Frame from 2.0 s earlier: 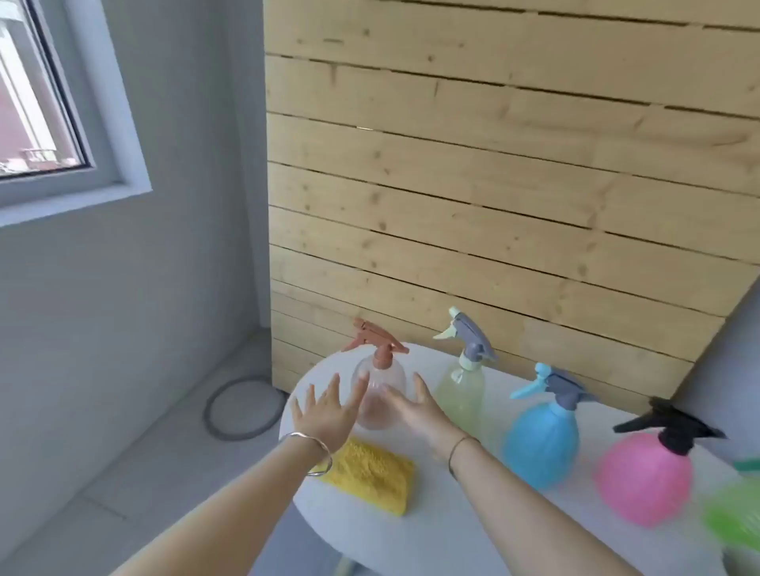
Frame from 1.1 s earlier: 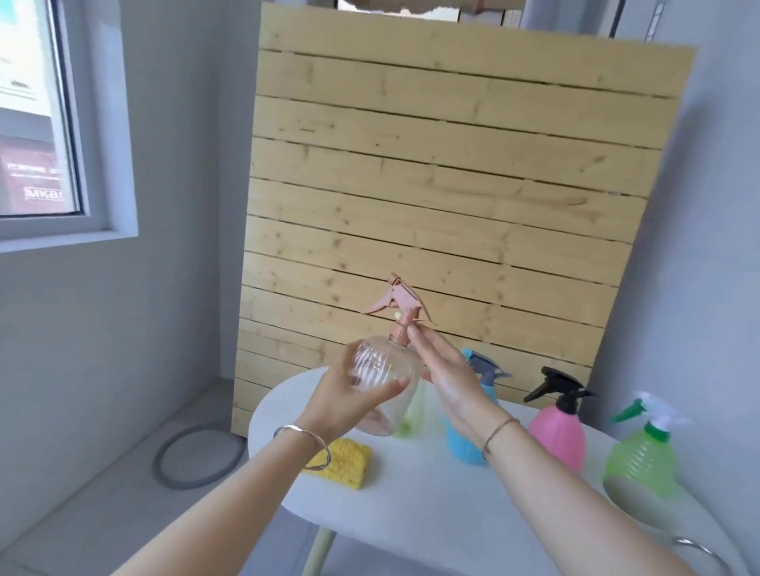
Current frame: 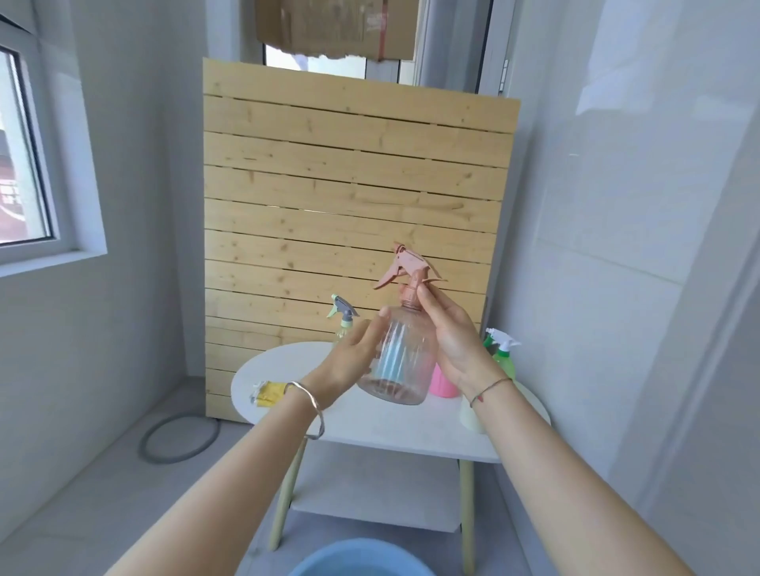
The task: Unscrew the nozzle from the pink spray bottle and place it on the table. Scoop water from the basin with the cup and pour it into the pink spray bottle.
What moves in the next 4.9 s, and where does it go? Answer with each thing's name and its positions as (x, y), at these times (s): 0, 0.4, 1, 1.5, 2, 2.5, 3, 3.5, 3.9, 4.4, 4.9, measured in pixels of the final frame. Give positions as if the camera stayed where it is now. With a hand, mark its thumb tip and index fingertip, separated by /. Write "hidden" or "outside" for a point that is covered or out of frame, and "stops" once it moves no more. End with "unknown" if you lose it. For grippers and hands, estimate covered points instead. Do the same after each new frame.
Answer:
clear pink ribbed spray bottle: (399, 353) (397, 354) (402, 368) (373, 384) (354, 383) (342, 404) (367, 406) (399, 424) (381, 479) outside outside
copper-pink spray nozzle with tube: (410, 266) (413, 268) (422, 276) (442, 209) (386, 359) (376, 410) stops
cream cup with metal ring handle: (470, 414) (470, 414) (470, 414) (470, 414) (470, 414) (470, 414) (470, 414) (483, 408) (490, 430) outside outside
left hand: (397, 304)/(401, 320) (389, 304)/(403, 325) (392, 314)/(399, 325) (386, 352)/(378, 360) (362, 360)/(351, 366) (349, 389)/(338, 388) (375, 389)/(362, 389) (414, 409)/(387, 395) (396, 468)/(377, 447) outside/(338, 542) outside/(305, 564)
right hand: (415, 288)/(402, 283) (414, 287)/(402, 283) (420, 289)/(408, 284) (436, 216)/(428, 220) (378, 365)/(383, 371) (369, 407)/(378, 409) (451, 369)/(454, 368) (512, 418)/(510, 433) (532, 428)/(530, 448) outside outside

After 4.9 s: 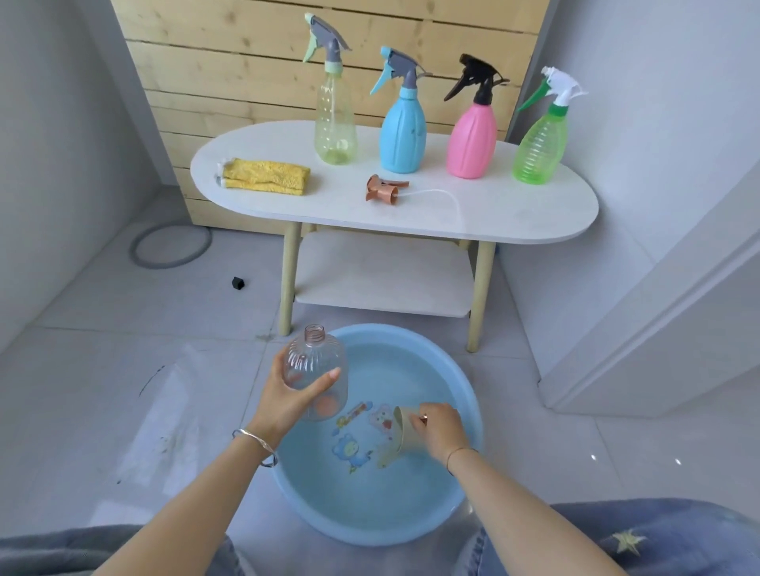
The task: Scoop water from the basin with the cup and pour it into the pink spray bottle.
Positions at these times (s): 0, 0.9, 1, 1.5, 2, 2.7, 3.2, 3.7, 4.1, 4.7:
clear pink ribbed spray bottle: (316, 374) (306, 344) (319, 353) (353, 368) (357, 374) (359, 377) (363, 381) (366, 386) stops
cream cup with metal ring handle: (407, 430) (401, 346) (409, 330) (423, 318) (424, 327) (424, 326) (426, 323) (425, 326) (421, 329) (414, 328)
left hand: (342, 376)/(307, 342) (327, 347)/(299, 316) (341, 357)/(313, 320) (381, 388)/(349, 336) (383, 397)/(348, 342) (388, 402)/(351, 346) (386, 401)/(352, 352) (393, 407)/(356, 354) stops
right hand: (414, 413)/(430, 425) (445, 316)/(446, 329) (453, 299)/(459, 321) (464, 278)/(497, 300) (450, 288)/(484, 305) (442, 287)/(480, 303) (438, 287)/(477, 301) (438, 292)/(474, 305) (432, 296)/(471, 306) (422, 302)/(459, 308)

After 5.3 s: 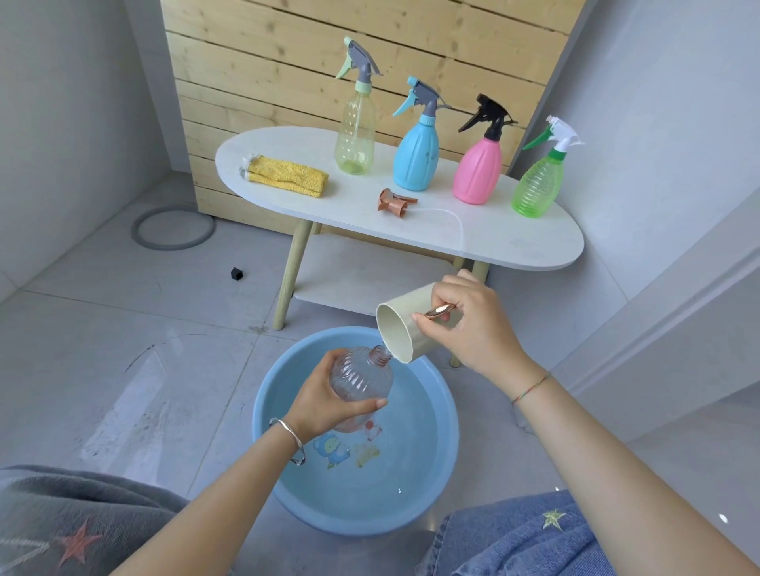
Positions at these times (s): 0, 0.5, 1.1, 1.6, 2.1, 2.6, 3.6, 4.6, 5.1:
clear pink ribbed spray bottle: (360, 382) (358, 384) (328, 369) (323, 365) (317, 361) (319, 353) (357, 375) (357, 381) (358, 383)
cream cup with metal ring handle: (413, 323) (406, 326) (412, 407) (402, 426) (379, 428) (397, 359) (426, 332) stops
left hand: (386, 403)/(354, 355) (384, 402)/(353, 357) (355, 375)/(323, 344) (348, 372)/(318, 343) (340, 365)/(310, 338) (348, 354)/(313, 326) (381, 391)/(352, 346) (382, 400)/(356, 353) (379, 402)/(353, 357)
right hand: (415, 312)/(445, 316) (408, 317)/(438, 322) (418, 373)/(440, 385) (394, 416)/(407, 429) (400, 414)/(410, 423) (427, 338)/(442, 351) (458, 298)/(484, 317) (442, 292)/(474, 309) (435, 295)/(472, 309)

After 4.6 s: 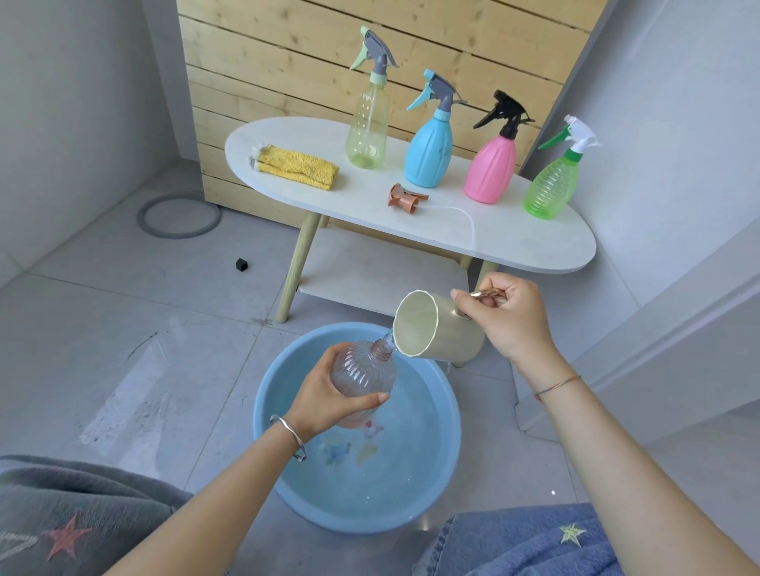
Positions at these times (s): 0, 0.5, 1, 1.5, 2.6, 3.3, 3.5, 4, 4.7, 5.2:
clear pink ribbed spray bottle: (362, 379) (362, 381) (363, 381) (364, 382) (358, 381) (333, 368) (328, 363) (325, 362) (341, 363) (358, 366)
cream cup with metal ring handle: (436, 327) (433, 326) (428, 327) (423, 324) (418, 314) (406, 423) (406, 432) (380, 431) (415, 327) (431, 317)
left hand: (387, 399)/(361, 350) (384, 401)/(358, 354) (383, 401)/(360, 356) (388, 401)/(361, 355) (384, 397)/(356, 353) (358, 374)/(332, 343) (354, 369)/(327, 338) (350, 367)/(322, 335) (367, 373)/(339, 335) (384, 382)/(355, 339)
right hand: (454, 291)/(486, 310) (446, 294)/(484, 311) (437, 297)/(476, 309) (429, 299)/(464, 310) (434, 288)/(471, 306) (406, 402)/(426, 411) (401, 413)/(418, 420) (389, 413)/(407, 421) (453, 305)/(464, 318) (473, 282)/(498, 305)

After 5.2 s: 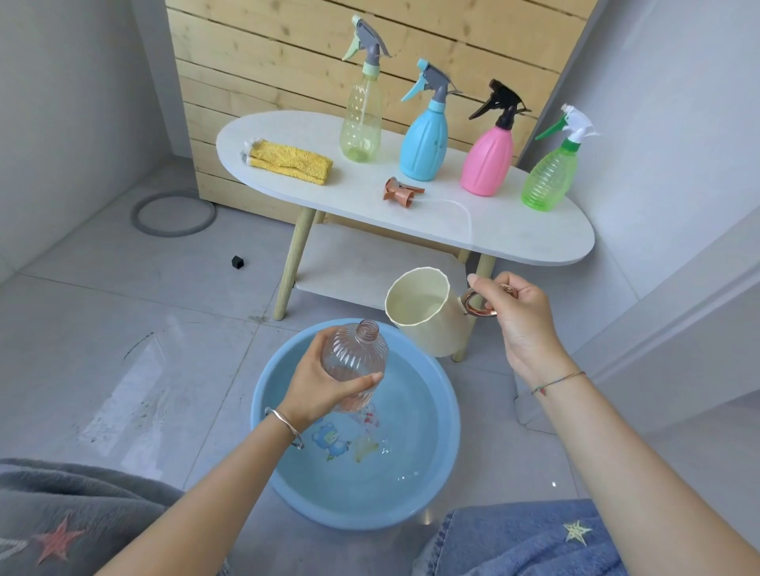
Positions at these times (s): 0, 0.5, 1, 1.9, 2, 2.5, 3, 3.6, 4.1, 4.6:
clear pink ribbed spray bottle: (354, 362) (361, 373) (361, 375) (363, 376) (363, 376) (363, 377) (361, 376) (345, 365) (334, 362) (330, 357)
cream cup with metal ring handle: (427, 311) (425, 324) (424, 320) (422, 315) (422, 314) (414, 312) (406, 314) (413, 394) (383, 433) (389, 382)
left hand: (381, 378)/(351, 335) (387, 389)/(358, 342) (387, 392)/(359, 345) (390, 393)/(361, 346) (389, 393)/(360, 347) (389, 393)/(361, 347) (387, 393)/(358, 347) (370, 377)/(338, 338) (362, 371)/(327, 335) (359, 365)/(327, 328)
right hand: (469, 275)/(495, 299) (447, 286)/(479, 308) (438, 286)/(476, 306) (430, 289)/(465, 303) (429, 289)/(463, 303) (418, 291)/(450, 304) (414, 292)/(447, 305) (410, 369)/(429, 378) (379, 413)/(397, 422) (413, 362)/(430, 376)

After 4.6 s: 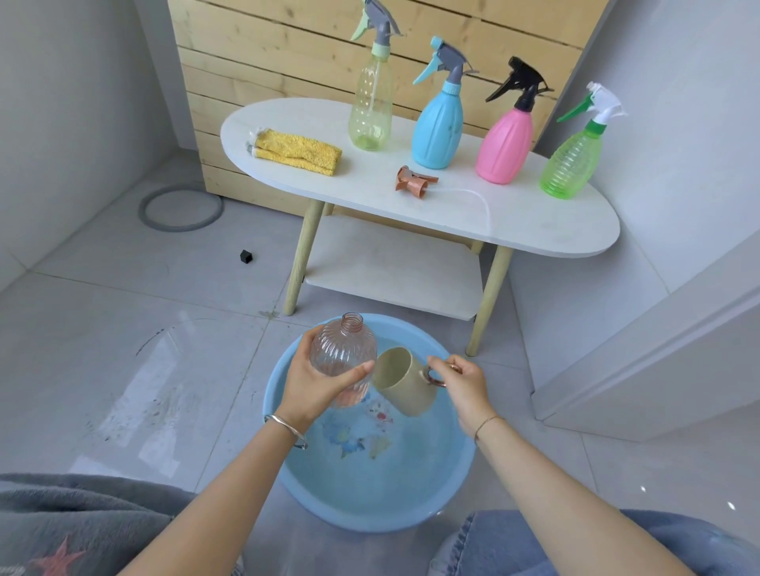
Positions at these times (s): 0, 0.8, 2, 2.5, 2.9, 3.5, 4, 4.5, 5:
clear pink ribbed spray bottle: (343, 357) (370, 371) (374, 380) (375, 380) (376, 379) (373, 378) (354, 370) (350, 369) (347, 365)
cream cup with metal ring handle: (404, 381) (443, 323) (443, 324) (438, 321) (429, 318) (417, 316) (422, 408) (412, 440) (416, 365)
left hand: (373, 367)/(339, 327) (399, 390)/(366, 341) (402, 400)/(371, 348) (404, 401)/(372, 348) (403, 400)/(371, 348) (401, 399)/(370, 349) (382, 385)/(349, 341) (376, 381)/(344, 341) (374, 379)/(340, 335)
right hand: (429, 361)/(447, 375) (478, 285)/(503, 305) (452, 284)/(496, 303) (445, 288)/(483, 305) (432, 295)/(467, 305) (414, 302)/(452, 309) (423, 381)/(443, 391) (403, 417)/(421, 425) (446, 342)/(461, 353)

